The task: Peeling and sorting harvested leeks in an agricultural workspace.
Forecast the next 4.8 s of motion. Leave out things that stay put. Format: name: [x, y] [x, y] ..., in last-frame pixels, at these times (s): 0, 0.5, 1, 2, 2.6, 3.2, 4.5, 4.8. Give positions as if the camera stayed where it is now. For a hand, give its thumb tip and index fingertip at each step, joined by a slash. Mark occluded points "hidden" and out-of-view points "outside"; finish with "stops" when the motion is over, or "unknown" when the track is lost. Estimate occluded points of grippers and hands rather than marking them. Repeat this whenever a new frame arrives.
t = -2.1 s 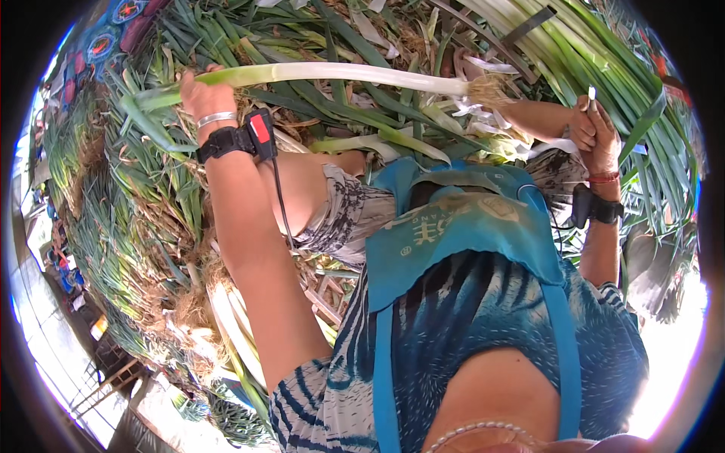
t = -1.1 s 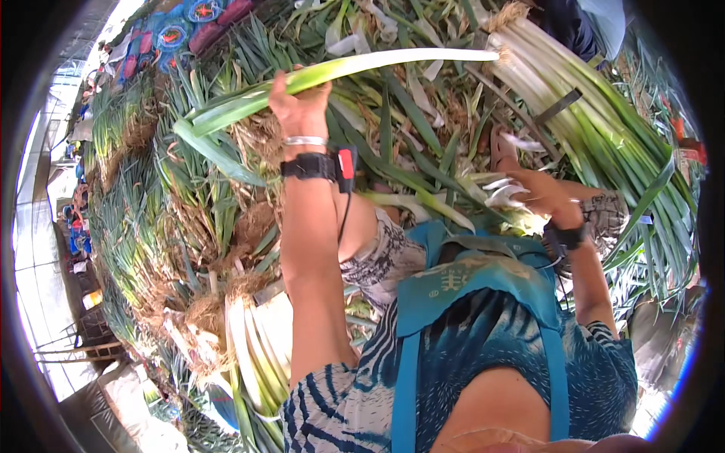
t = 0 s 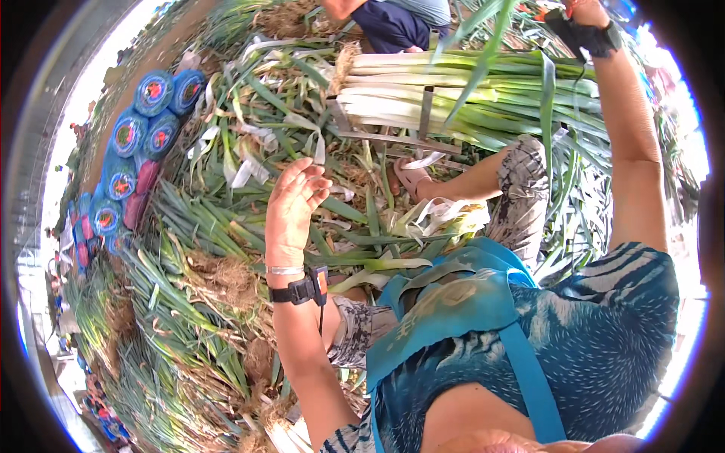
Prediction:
peeled white and green leek: hidden [455, 52] [435, 56] hidden hidden hidden hidden hidden
left hand: [299, 178]/[310, 162] [319, 167]/[326, 157] [313, 151]/[321, 143] [314, 152]/[325, 144] [320, 151]/[330, 145] [318, 157]/[325, 149] [326, 141]/[334, 134] [320, 149]/[328, 142]

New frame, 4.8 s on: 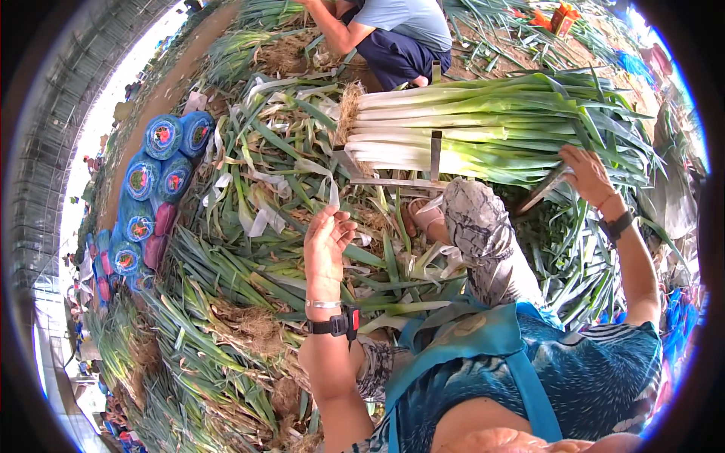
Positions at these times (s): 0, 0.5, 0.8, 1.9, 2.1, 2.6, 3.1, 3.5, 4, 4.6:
thick leek with roots and green leaves: hidden hidden hidden hidden hidden hidden [333, 210] [346, 217] [374, 248] [409, 217]
left hand: [329, 217]/[336, 207] [323, 228]/[329, 219] [328, 228]/[335, 218] [305, 233]/[306, 223] [274, 245]/[276, 233] [254, 291]/[262, 270] [264, 292]/[272, 276] [264, 287]/[270, 273] [296, 249]/[297, 243] [368, 223]/[378, 219]
right hand: [569, 174]/[564, 152] [585, 148]/[582, 132] [600, 157]/[594, 135] [620, 125]/[612, 109] [442, 210]/[426, 206] [376, 220]/[375, 208] [363, 223]/[377, 213] [399, 240]/[409, 231] [430, 262]/[427, 270] [538, 283]/[526, 252]

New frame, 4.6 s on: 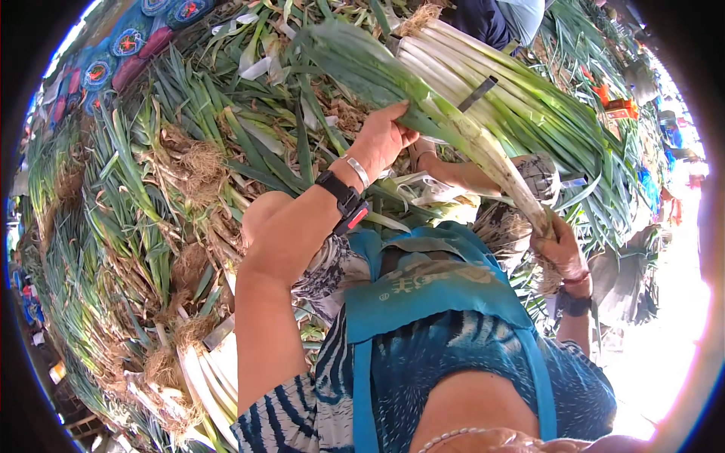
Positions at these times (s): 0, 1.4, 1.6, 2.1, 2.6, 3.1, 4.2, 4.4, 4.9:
thick leek with roots and green leaves: [447, 117] [349, 119] [336, 113] [269, 146] [291, 155] [282, 161] [282, 133] [274, 146] [272, 136]
left hand: [404, 99]/[414, 102] [308, 72]/[317, 84] [282, 44]/[298, 52] [183, 119]/[200, 122] [216, 107]/[227, 115] [204, 119]/[217, 121] [218, 84]/[231, 93] [200, 104]/[213, 112] [197, 97]/[209, 106]
right hand: [536, 241]/[531, 212] [480, 186]/[473, 174] [443, 148]/[424, 125] [390, 167]/[377, 189] [445, 234]/[435, 228] [522, 267]/[519, 272] [365, 132]/[355, 132] [417, 165]/[410, 173] [480, 230]/[477, 223]

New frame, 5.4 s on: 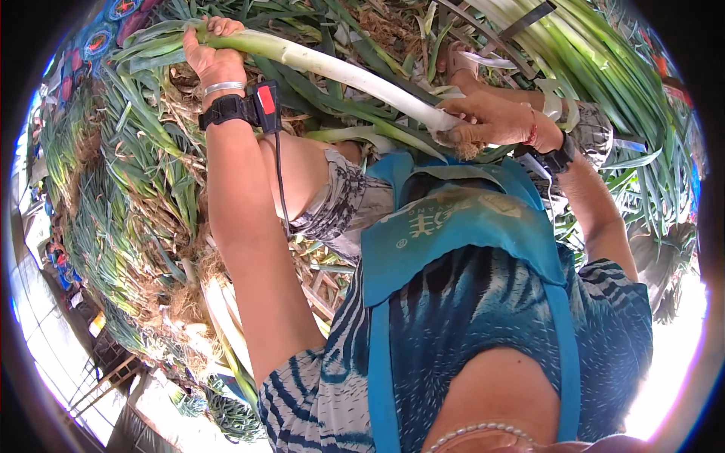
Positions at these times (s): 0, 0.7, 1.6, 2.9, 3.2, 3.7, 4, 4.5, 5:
thick leek with roots and green leaves: [297, 57] [311, 63] [297, 68] [282, 53] [283, 54] [285, 58] [286, 66] [283, 53] [274, 64]
left hand: [190, 26]/[204, 21] [219, 29]/[233, 35] [191, 41]/[212, 39] [180, 48]/[203, 42] [182, 50]/[205, 41] [185, 52]/[205, 41] [189, 56]/[212, 46] [175, 41]/[202, 29] [162, 36]/[165, 20]
right hand: [450, 135]/[437, 113] [445, 108]/[443, 113] [447, 123]/[446, 121] [419, 97]/[415, 87] [422, 94]/[415, 85] [422, 102]/[417, 98] [422, 110]/[415, 108] [428, 92]/[425, 97] [436, 93]/[429, 100]

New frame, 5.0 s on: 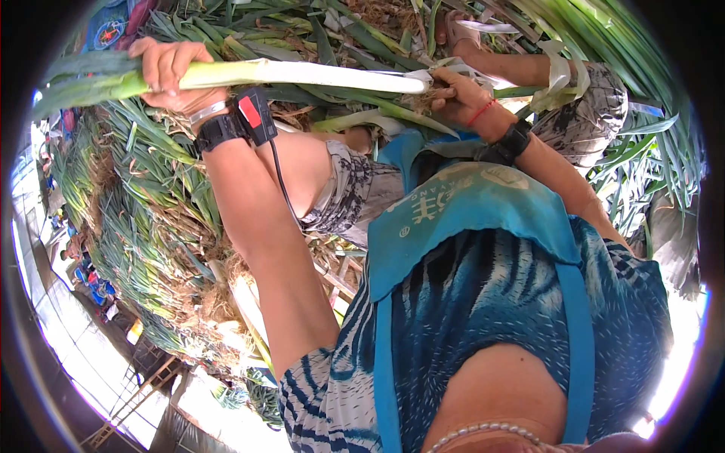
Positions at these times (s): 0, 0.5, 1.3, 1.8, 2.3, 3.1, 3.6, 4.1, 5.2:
thick leek with roots and green leaves: [255, 71] [229, 76] [245, 29] outside [277, 11] outside [288, 18] [282, 25] [267, 46]
left hand: [137, 74]/[135, 59] [129, 96]/[118, 81] [170, 44]/[190, 25] [223, 2]/outside [207, 16]/[205, 17] [248, 0]/[262, 9] outside [203, 2]/outside [158, 91]/[176, 78]
right hand: [433, 69]/[427, 76] [451, 58]/[443, 60] [452, 45]/[441, 15] [389, 62]/[379, 48] [380, 54]/[369, 55] [456, 47]/[433, 53] [339, 28]/[339, 10] outside/[333, 3] [396, 34]/[379, 46]

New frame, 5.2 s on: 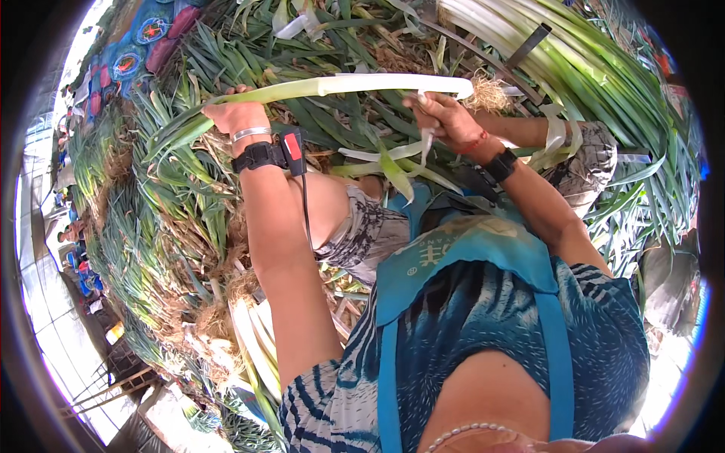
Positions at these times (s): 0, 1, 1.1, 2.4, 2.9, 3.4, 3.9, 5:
thick leek with roots and green leaves: [306, 87] [309, 96] [307, 100] [301, 106] [308, 99] [313, 104] [300, 120] [307, 101]
left hand: [201, 103]/[220, 96] [205, 103]/[220, 97] [206, 107]/[220, 101] [184, 103]/[226, 84] [197, 77]/[243, 65] [190, 75]/[236, 60] [167, 100]/[200, 85] [180, 86]/[229, 60]
right hand: [420, 97]/[405, 105] [436, 114]/[435, 96] [434, 116]/[433, 101] [476, 111]/[466, 99] [392, 134]/[388, 124] [414, 109]/[406, 113] [494, 135]/[486, 135] [440, 172]/[434, 174]

